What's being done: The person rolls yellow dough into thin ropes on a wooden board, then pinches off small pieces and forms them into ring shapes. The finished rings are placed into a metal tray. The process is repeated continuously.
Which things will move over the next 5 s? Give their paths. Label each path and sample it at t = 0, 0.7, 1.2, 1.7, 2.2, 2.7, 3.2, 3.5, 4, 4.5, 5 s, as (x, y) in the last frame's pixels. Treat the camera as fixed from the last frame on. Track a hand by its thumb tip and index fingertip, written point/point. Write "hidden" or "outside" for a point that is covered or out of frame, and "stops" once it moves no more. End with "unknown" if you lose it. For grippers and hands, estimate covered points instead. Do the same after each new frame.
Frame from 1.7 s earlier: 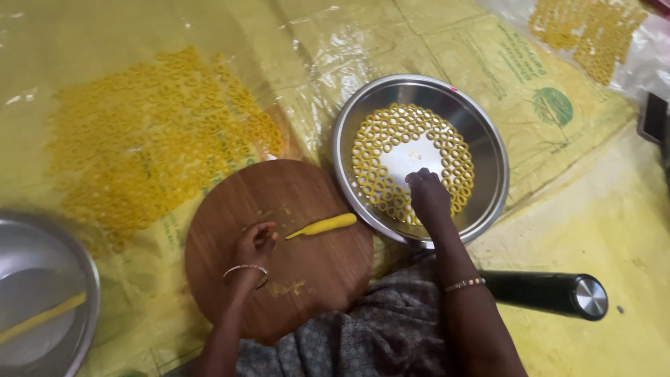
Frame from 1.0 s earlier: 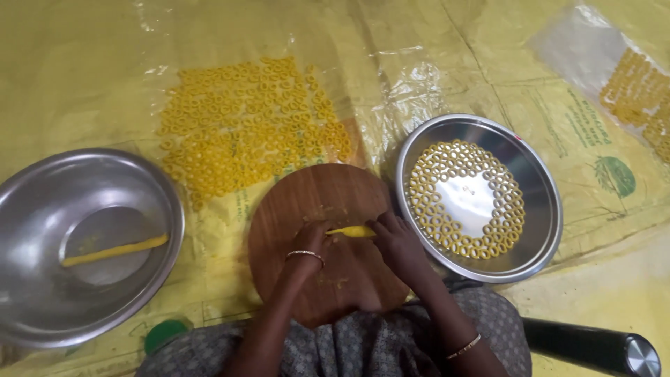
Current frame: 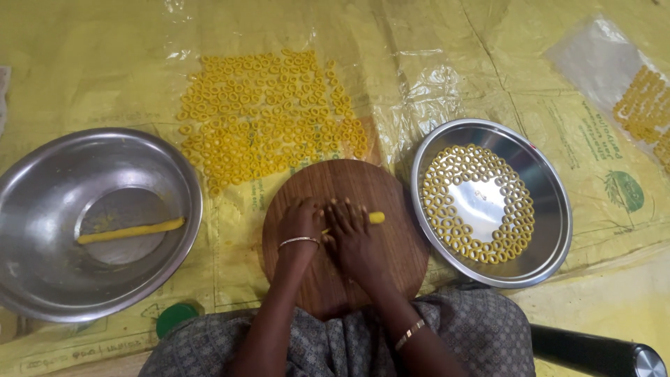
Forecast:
right hand: (325, 237)/(329, 206) (326, 238)/(327, 216) (329, 243)/(332, 214) (332, 255)/(338, 225) (336, 258)/(344, 228) (339, 253)/(346, 223) (341, 239)/(347, 210) (342, 243)/(349, 215) (345, 256)/(353, 226) (347, 255)/(355, 226) (348, 246)/(356, 217)

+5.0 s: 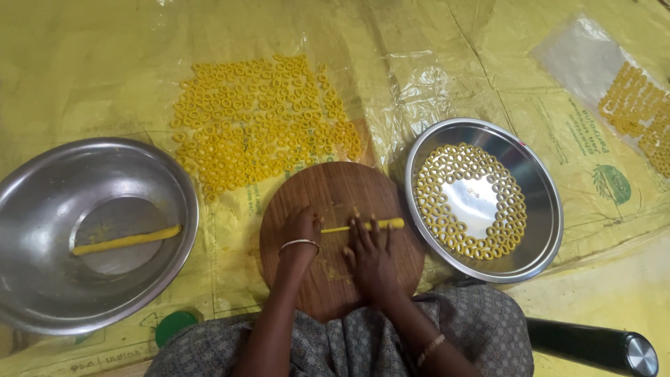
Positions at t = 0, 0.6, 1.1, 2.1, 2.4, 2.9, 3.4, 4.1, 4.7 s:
yellow dough rope: (374, 224) (372, 223) (376, 216) (378, 230) (379, 231) (381, 230) (383, 229) (399, 228) (399, 228)
left hand: (320, 219)/(314, 217) (319, 219)/(315, 217) (320, 220)/(314, 218) (319, 219)/(315, 217) (320, 223)/(315, 219) (327, 244)/(332, 231) (339, 231)/(334, 236) (344, 231)/(344, 230) (345, 232)/(346, 232)
right hand: (344, 250)/(352, 220) (349, 243)/(356, 215) (352, 228)/(357, 201) (364, 251)/(363, 223) (341, 247)/(344, 220) (374, 246)/(371, 232) (344, 252)/(344, 248) (361, 242)/(357, 232) (357, 240)/(352, 234)

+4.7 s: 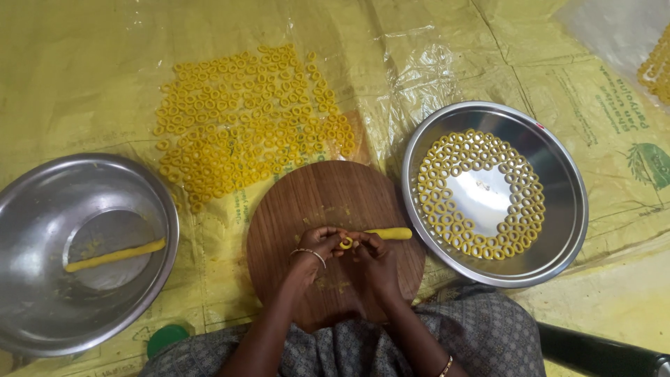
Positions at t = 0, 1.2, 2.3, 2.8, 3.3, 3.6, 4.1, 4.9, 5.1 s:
small yellow dough ring: (345, 243) hidden (342, 237) (346, 241) (347, 240) (343, 236) (340, 251) (320, 253) (315, 245)
left hand: (344, 234)/(346, 234) (338, 239)/(338, 226) (341, 232)/(341, 229) (344, 237)/(343, 222) (344, 237)/(347, 224) (339, 235)/(340, 218) (326, 245)/(335, 240) (307, 253)/(304, 231) (301, 247)/(299, 228)
right hand: (356, 244)/(351, 236) (353, 250)/(347, 240) (351, 236)/(348, 230) (356, 235)/(349, 232) (359, 233)/(349, 232) (360, 231)/(347, 230) (351, 250)/(345, 245) (334, 250)/(325, 238) (333, 250)/(324, 239)

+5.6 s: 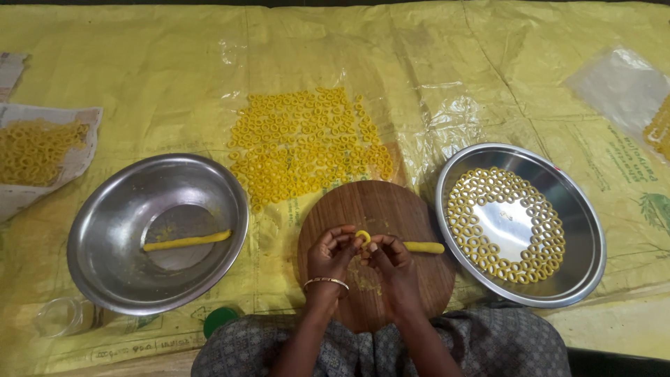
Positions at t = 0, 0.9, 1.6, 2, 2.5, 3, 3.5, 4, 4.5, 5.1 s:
yellow dough rope: (421, 247) (421, 247) (421, 247) (421, 247) (421, 247) (421, 247) (421, 247) (421, 247) (421, 247) (378, 233)
small yellow dough ring: (362, 239) (366, 233) (367, 232) (369, 231) (373, 228) (520, 219) hidden hidden hidden hidden
left hand: (359, 239)/(354, 229) (357, 238)/(359, 226) (360, 238)/(353, 216) (359, 237)/(355, 217) (370, 238)/(360, 216) (370, 237)/(365, 224) (365, 242)/(361, 233) (367, 242)/(363, 233) (355, 244)/(353, 234) (326, 214)/(322, 204)
right hand: (374, 244)/(369, 238) (373, 239)/(369, 233) (380, 235)/(371, 229) (381, 236)/(376, 231) (382, 234)/(384, 233) (524, 216)/(527, 218) (522, 248)/(521, 246) (521, 249)/(520, 249) (472, 233)/(469, 225) (404, 247)/(388, 227)

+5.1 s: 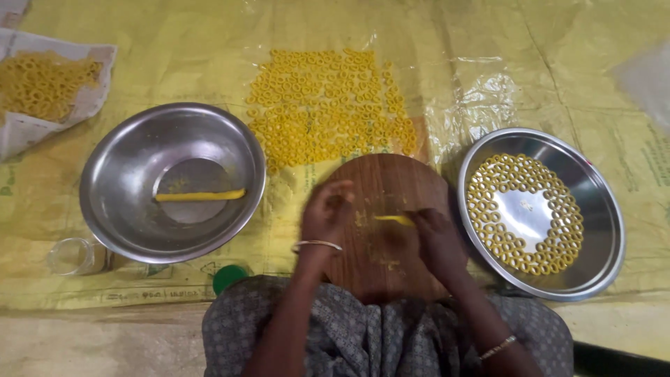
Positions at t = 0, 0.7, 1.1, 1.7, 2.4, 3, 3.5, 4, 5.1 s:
left hand: (353, 195)/(348, 184) (335, 183)/(334, 176) (335, 184)/(333, 177) (337, 185)/(335, 178) (341, 187)/(340, 181) stops
right hand: (423, 238)/(409, 216) (359, 242)/(364, 216) (361, 236)/(365, 209) (365, 240)/(369, 214) (376, 245)/(378, 221) (358, 238)/(361, 213) (358, 237)/(364, 210) (359, 241)/(370, 213) (367, 260)/(375, 230)

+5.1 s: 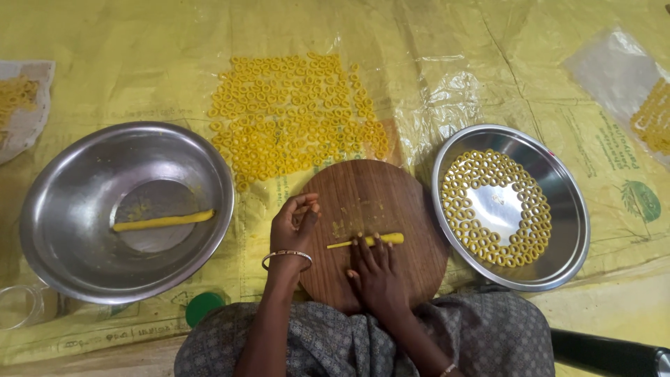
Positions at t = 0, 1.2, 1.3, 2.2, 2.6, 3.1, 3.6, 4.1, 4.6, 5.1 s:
yellow dough rope: (373, 240) (374, 232) (377, 224) (381, 239) (382, 234) (380, 226) (386, 227) stops
left hand: (319, 205)/(317, 196) (321, 208)/(317, 201) (320, 209)/(316, 202) (322, 208)/(319, 201) (320, 212)/(317, 205) (322, 212)/(318, 206) (327, 213)/(324, 207) (346, 238)/(350, 229) (359, 237)/(354, 239) (361, 231)/(357, 237)
right hand: (348, 271)/(355, 239) (352, 252)/(360, 223) (352, 237)/(361, 208) (361, 267)/(369, 236) (366, 259)/(373, 229) (365, 239)/(372, 210) (369, 238)/(375, 210) (403, 247)/(393, 237) (365, 259)/(364, 250) (372, 253)/(369, 248)

